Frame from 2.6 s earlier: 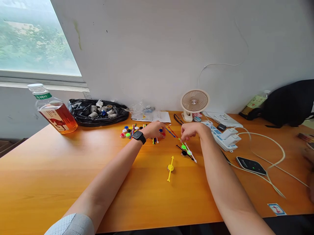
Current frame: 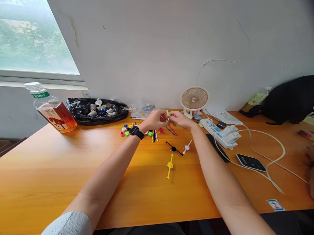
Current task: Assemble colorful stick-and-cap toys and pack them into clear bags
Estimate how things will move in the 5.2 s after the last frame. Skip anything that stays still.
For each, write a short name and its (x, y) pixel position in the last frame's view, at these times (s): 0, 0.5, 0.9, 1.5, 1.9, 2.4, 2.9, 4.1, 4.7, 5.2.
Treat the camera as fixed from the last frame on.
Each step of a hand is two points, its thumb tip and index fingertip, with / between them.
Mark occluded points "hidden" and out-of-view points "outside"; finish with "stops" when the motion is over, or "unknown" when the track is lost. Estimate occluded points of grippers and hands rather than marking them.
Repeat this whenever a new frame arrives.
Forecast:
black stick-and-cap toy: (174, 149) (174, 149) (174, 149) (174, 149) (174, 149) (174, 149) (174, 149) (175, 120) hidden hidden
white stick-and-cap toy: (187, 148) (187, 148) (186, 146) (173, 120) (172, 119) (171, 119) hidden hidden hidden hidden
left hand: (168, 125)/(167, 122) (164, 141)/(164, 136) (163, 136)/(163, 134) (175, 121)/(174, 116) (175, 123)/(172, 119) (170, 126)/(172, 125) (167, 132)/(169, 132) (171, 125)/(172, 122) (167, 134)/(170, 133) (172, 176)/(166, 163)
right hand: (167, 120)/(168, 121) (183, 141)/(182, 137) (189, 150)/(185, 143) (170, 122)/(172, 120) (172, 120)/(172, 118) (171, 123)/(172, 122) (174, 138)/(178, 136) (170, 120)/(173, 120) (172, 127)/(172, 126) (172, 128)/(172, 127)

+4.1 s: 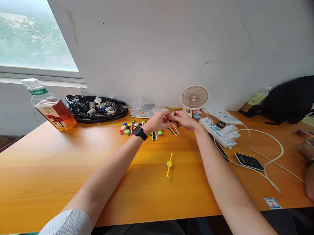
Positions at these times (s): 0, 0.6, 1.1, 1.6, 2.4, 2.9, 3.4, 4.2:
yellow stick-and-cap toy: (169, 164) (169, 164) (169, 165) (166, 116) (166, 114) (166, 112) (169, 113) hidden
left hand: (170, 124)/(172, 121) (166, 133)/(170, 132) (172, 174)/(166, 162) (171, 122)/(165, 119) (158, 129)/(157, 127) (165, 115)/(166, 111) (168, 118)/(170, 116) (167, 125)/(167, 124)
right hand: (170, 119)/(172, 119) (171, 126)/(171, 125) (172, 127)/(172, 126) (170, 118)/(169, 117) (166, 123)/(168, 123) (164, 117)/(164, 115) (168, 116)/(168, 114) (166, 120)/(167, 119)

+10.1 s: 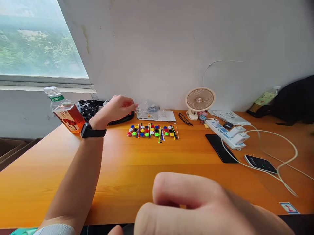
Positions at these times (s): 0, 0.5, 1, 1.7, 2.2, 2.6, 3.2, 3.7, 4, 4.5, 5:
red round cap: (130, 134) (130, 134) (128, 132) (125, 132) (124, 131) (122, 132) (121, 132) (121, 132) (120, 131) (119, 131) (114, 112)
left hand: (139, 107)/(133, 112) (130, 135)/(127, 134) (133, 136)/(128, 134) (130, 135)/(128, 133) (129, 134)/(126, 133) (128, 135)/(129, 131) (128, 135)/(128, 133) (129, 134)/(128, 133) (129, 134)/(129, 133) (129, 133)/(128, 133) (127, 109)/(128, 112)

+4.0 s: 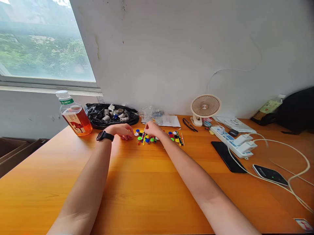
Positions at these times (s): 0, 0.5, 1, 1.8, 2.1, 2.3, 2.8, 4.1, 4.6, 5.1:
red round cap: (129, 137) (128, 137) (126, 118) (158, 159) (159, 160) (159, 158) (159, 158) (158, 161) (161, 155) (160, 154)
left hand: (134, 139)/(133, 137) (134, 138)/(133, 138) (135, 114)/(134, 117) (162, 165)/(161, 158) (164, 164)/(164, 159) (163, 162)/(164, 159) (160, 164)/(163, 159) (160, 163)/(163, 163) (161, 158)/(160, 155) (160, 154)/(159, 153)
right hand: (145, 133)/(145, 132) (142, 143)/(140, 145) (146, 141)/(143, 141) (166, 156)/(160, 152) (164, 161)/(160, 163) (164, 162)/(161, 163) (165, 162)/(163, 164) (166, 160)/(163, 163) (171, 155)/(165, 147) (172, 154)/(178, 169)

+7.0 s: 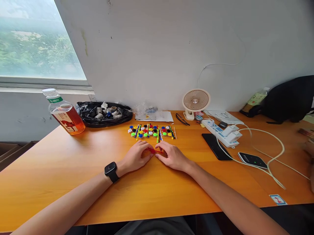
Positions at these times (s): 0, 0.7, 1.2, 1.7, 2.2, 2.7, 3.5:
left hand: (153, 154)/(155, 152) (152, 152)/(153, 152) (152, 152)/(153, 152) (137, 134)/(138, 133) (130, 133)/(133, 130) (129, 130)/(133, 129) (136, 134)/(135, 135)
right hand: (157, 155)/(155, 150) (154, 152)/(155, 153) (156, 152)/(155, 151) (159, 142)/(162, 150) (165, 138)/(163, 149) (164, 141)/(162, 151) (161, 144)/(160, 153)

